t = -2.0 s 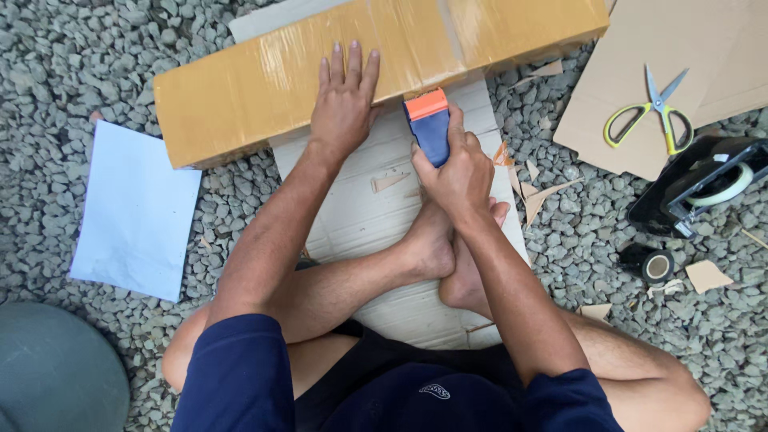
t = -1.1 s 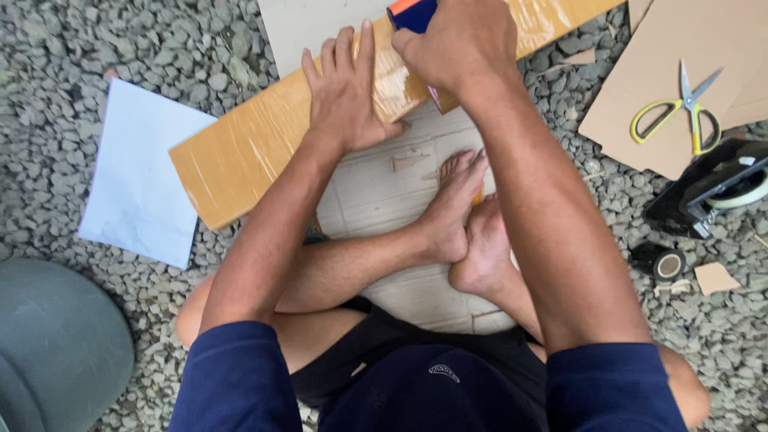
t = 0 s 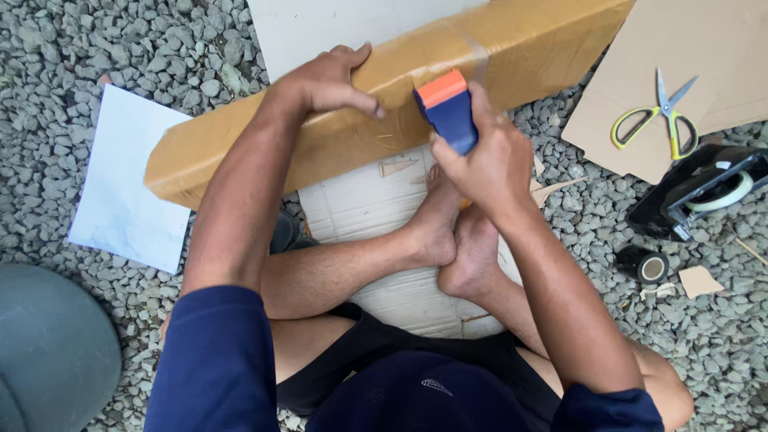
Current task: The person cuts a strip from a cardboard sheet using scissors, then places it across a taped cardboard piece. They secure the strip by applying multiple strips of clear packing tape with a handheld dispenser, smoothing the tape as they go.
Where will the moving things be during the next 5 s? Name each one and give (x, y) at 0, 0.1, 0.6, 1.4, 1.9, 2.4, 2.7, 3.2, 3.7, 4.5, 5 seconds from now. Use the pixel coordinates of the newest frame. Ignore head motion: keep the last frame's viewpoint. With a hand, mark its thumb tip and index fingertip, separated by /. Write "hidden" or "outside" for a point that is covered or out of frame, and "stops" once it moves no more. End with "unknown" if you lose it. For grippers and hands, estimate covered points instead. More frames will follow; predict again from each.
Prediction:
long flat cardboard package wrapped in brown tape: (394, 98) (385, 94) (382, 90) (367, 56) (369, 57) (365, 86) (355, 88) (368, 86) (381, 85) (383, 76) (380, 87)
orange and blue handheld tape dispenser: (448, 109) (440, 86) (401, 43) (422, 70) (430, 111) (440, 66) (427, 70) (438, 133) (439, 133) (449, 135) (506, 234)
left hand: (375, 121)/(369, 50) (368, 99)/(364, 47) (350, 75)/(343, 59) (374, 126)/(343, 28) (366, 116)/(339, 16) (356, 81)/(347, 65) (379, 83)/(396, 13) (392, 89)/(422, 37) (389, 96)/(435, 73) (394, 110)/(433, 80) (420, 179)/(425, 160)
right hand: (436, 140)/(473, 81) (430, 113)/(463, 58) (391, 63)/(424, 24) (407, 95)/(442, 52) (421, 139)/(451, 88) (424, 60)/(448, 40) (417, 95)/(446, 38) (427, 162)/(470, 106) (427, 160)/(467, 107) (435, 127)/(457, 104) (506, 248)/(517, 222)

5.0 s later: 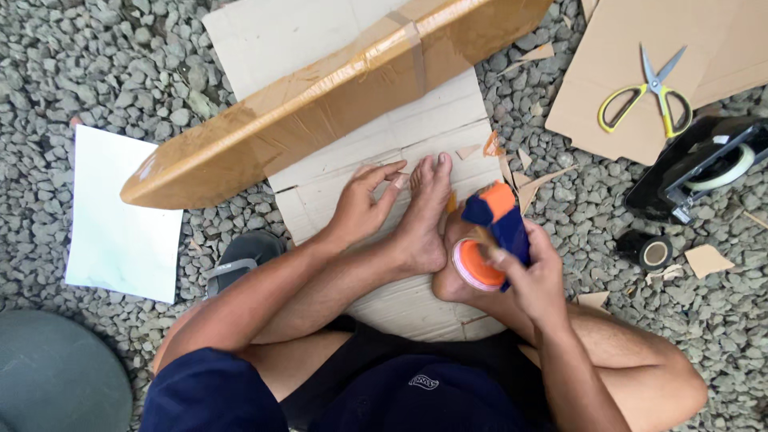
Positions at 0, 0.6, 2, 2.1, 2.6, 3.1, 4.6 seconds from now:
long flat cardboard package wrapped in brown tape: (342, 94) (342, 94) (360, 81) (359, 80) (354, 84) (357, 72) (344, 67)
orange and blue handheld tape dispenser: (492, 234) (482, 272) (438, 93) (435, 91) (437, 86) (429, 80) (448, 128)
left hand: (399, 185)/(403, 164) (452, 234)/(457, 235) (415, 8)/outside (413, 9)/outside (437, 36)/(426, 3) (368, 93)/(342, 29) (391, 103)/(353, 25)
right hand: (493, 250)/(504, 220) (468, 297)/(516, 263) (426, 120)/(462, 76) (422, 120)/(459, 73) (420, 114)/(456, 72) (416, 111)/(453, 63) (432, 158)/(474, 94)

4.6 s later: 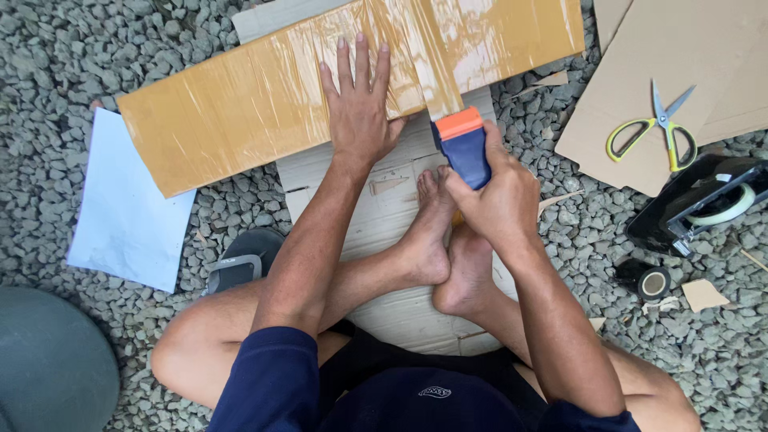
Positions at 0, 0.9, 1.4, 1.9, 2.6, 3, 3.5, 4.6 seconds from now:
long flat cardboard package wrapped in brown tape: (366, 79) (382, 86) (380, 99) (377, 111) (378, 110) (388, 133) (392, 145) (396, 148)
orange and blue handheld tape dispenser: (463, 146) (467, 85) (450, 52) (485, 146) (472, 127) (443, 76) (440, 87) (442, 89)
left hand: (407, 118)/(380, 41) (346, 120)/(337, 64) (391, 141)/(359, 36) (429, 140)/(405, 42) (372, 146)/(376, 57) (360, 120)/(374, 106) (401, 146)/(379, 88) (436, 178)/(409, 106)
right hand: (446, 174)/(491, 117) (453, 120)/(496, 56) (432, 52)/(471, 29) (467, 173)/(508, 116) (458, 155)/(494, 101) (432, 95)/(462, 61) (421, 94)/(461, 77) (433, 103)/(462, 77)

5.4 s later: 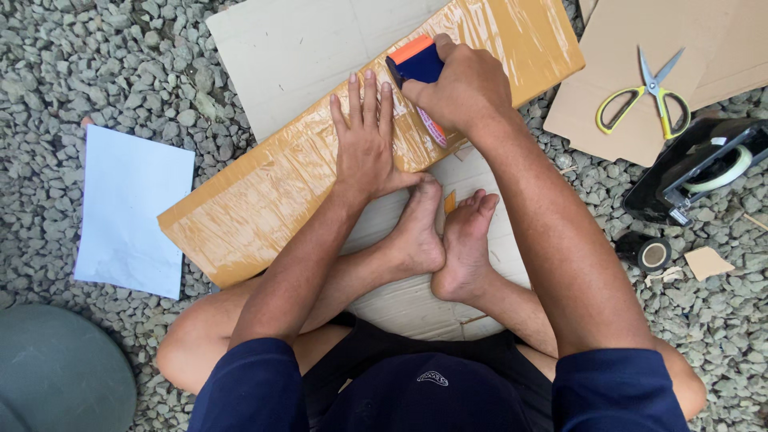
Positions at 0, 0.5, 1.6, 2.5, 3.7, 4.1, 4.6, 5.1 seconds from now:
long flat cardboard package wrapped in brown tape: (374, 132) (372, 133) (372, 133) (411, 123) (411, 123) (411, 123) (398, 126) (394, 139)
orange and blue handheld tape dispenser: (419, 72) (442, 123) (534, 193) (520, 204) (476, 183) (470, 167) (477, 184) (479, 178)
left hand: (432, 184)/(379, 87) (423, 168)/(384, 85) (435, 165)/(446, 91) (437, 168)/(443, 142) (421, 118)/(411, 106) (428, 115)/(434, 83) (440, 150)/(453, 99) (468, 159)/(452, 87)
right hand: (411, 86)/(440, 51) (435, 147)/(463, 112) (516, 184)/(515, 179) (501, 229)/(547, 190) (461, 218)/(496, 170) (455, 201)/(490, 152) (468, 224)/(498, 164) (472, 211)/(491, 154)

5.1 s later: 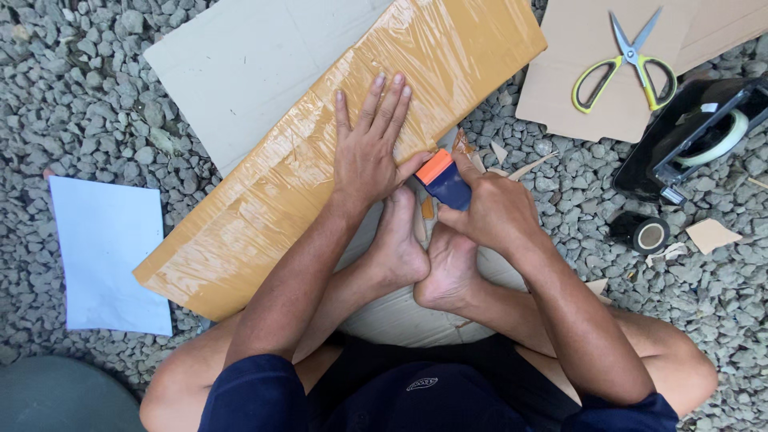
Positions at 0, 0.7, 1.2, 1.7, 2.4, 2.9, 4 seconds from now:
long flat cardboard package wrapped in brown tape: (348, 150) (344, 154) (346, 144) (346, 144) (410, 143) outside outside
orange and blue handheld tape dispenser: (444, 181) (450, 182) (580, 130) (619, 142) stops
left hand: (435, 158)/(405, 84) (434, 157)/(402, 79) (402, 133)/(400, 70) (381, 85)/(312, 25) (419, 122)/(367, 86) unknown
right hand: (444, 214)/(458, 150) (432, 186)/(441, 160) (548, 160)/(613, 116) (442, 191)/(473, 155) (516, 131)/(479, 107) outside outside

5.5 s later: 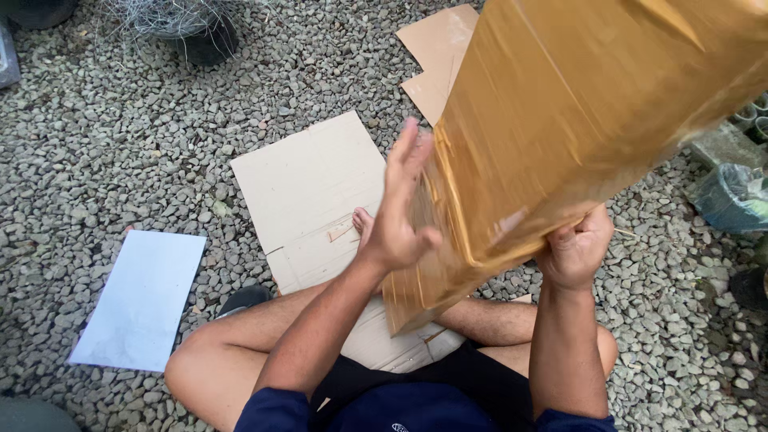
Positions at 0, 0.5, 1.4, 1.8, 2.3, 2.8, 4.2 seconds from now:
long flat cardboard package wrapped in brown tape: (510, 192) (513, 194) (509, 167) (536, 168) (395, 266) (324, 379) (365, 298)
orange and blue handheld tape dispenser: (492, 199) (492, 199) (492, 199) (492, 199) (492, 199) (492, 199) (495, 322)
left hand: (450, 241)/(426, 146) (457, 175)/(453, 139) (432, 132)/(449, 111) (483, 120)/(478, 82) (433, 265)/(394, 225) (385, 309)/(388, 272) (420, 262)/(437, 262)
right hand: (566, 235)/(567, 176) (543, 257)/(630, 150) (555, 252)/(594, 135) (592, 261)/(592, 162) (579, 269)/(580, 214) (455, 291)/(448, 279) (493, 358)/(517, 326)

